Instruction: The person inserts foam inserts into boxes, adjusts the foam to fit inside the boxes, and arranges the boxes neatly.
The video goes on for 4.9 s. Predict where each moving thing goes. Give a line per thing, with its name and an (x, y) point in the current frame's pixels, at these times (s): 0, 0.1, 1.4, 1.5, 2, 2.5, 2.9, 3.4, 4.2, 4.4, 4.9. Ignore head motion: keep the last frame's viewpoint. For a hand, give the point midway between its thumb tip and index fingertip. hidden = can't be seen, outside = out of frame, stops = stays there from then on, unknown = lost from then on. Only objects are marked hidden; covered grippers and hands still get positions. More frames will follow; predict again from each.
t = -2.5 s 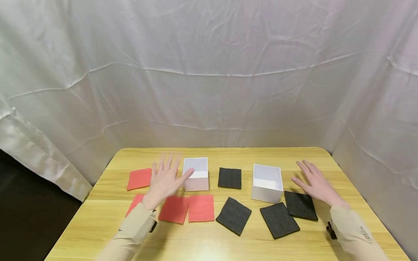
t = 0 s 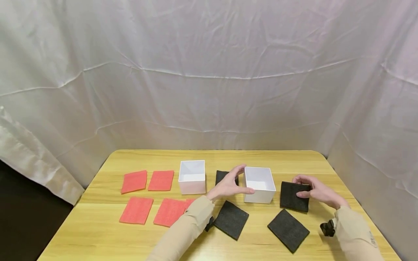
black foam square: (295, 197) (294, 195) (271, 173) (269, 174) (262, 176) (260, 178) (260, 179) (259, 181) stops
right hand: (295, 190) (295, 188) (275, 164) (273, 165) (265, 167) (262, 169) (260, 172) (261, 172) (263, 183) (262, 183) (263, 178)

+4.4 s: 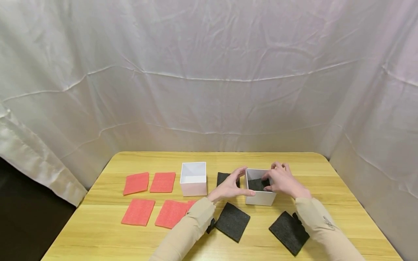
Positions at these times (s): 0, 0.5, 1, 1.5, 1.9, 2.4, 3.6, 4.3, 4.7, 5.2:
black foam square: (289, 233) (289, 233) (289, 233) (289, 233) (290, 233) (288, 232) (286, 224) (278, 204) (275, 186) (270, 178)
right hand: (264, 185) (264, 180) (282, 184) (284, 206) (284, 212) (284, 216) (290, 213) (288, 197) (286, 180) (282, 170)

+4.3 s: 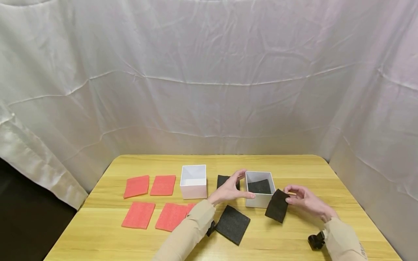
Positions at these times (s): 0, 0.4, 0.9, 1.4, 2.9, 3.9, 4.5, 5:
black foam square: (278, 206) (275, 188) (270, 181) (262, 181) (261, 183) stops
right hand: (287, 199) (286, 182) (282, 172) (272, 169) (264, 177) (257, 184) (255, 186) (254, 186)

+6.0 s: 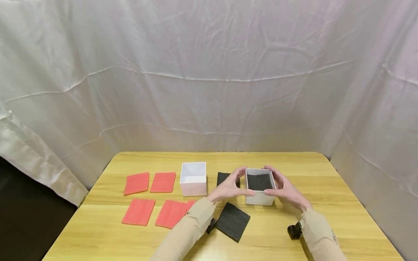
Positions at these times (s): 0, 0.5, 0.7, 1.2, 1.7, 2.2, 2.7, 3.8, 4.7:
black foam square: (233, 222) (233, 222) (233, 222) (232, 222) (232, 221) (237, 216) (243, 199) (255, 176) (260, 177)
left hand: (251, 178) (246, 187) (240, 202) (235, 212) (235, 213) (236, 205) (237, 191) (248, 167) (254, 168)

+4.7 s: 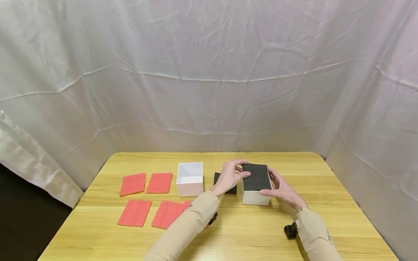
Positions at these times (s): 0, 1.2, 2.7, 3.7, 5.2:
left hand: (251, 168) (253, 174) (263, 183) (263, 182) (232, 186)

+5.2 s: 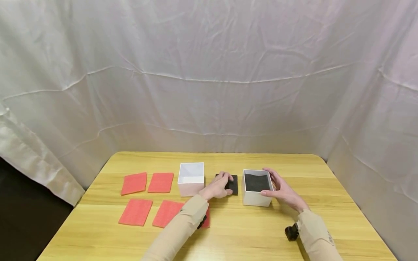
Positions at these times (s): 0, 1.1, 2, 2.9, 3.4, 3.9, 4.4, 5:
black foam square: (229, 185) (228, 188) (226, 176) (239, 165) (249, 168) (255, 171) (258, 177) (258, 179)
left hand: (234, 186) (232, 187) (228, 168) (235, 162) (244, 163) (251, 165) (254, 168) (255, 171)

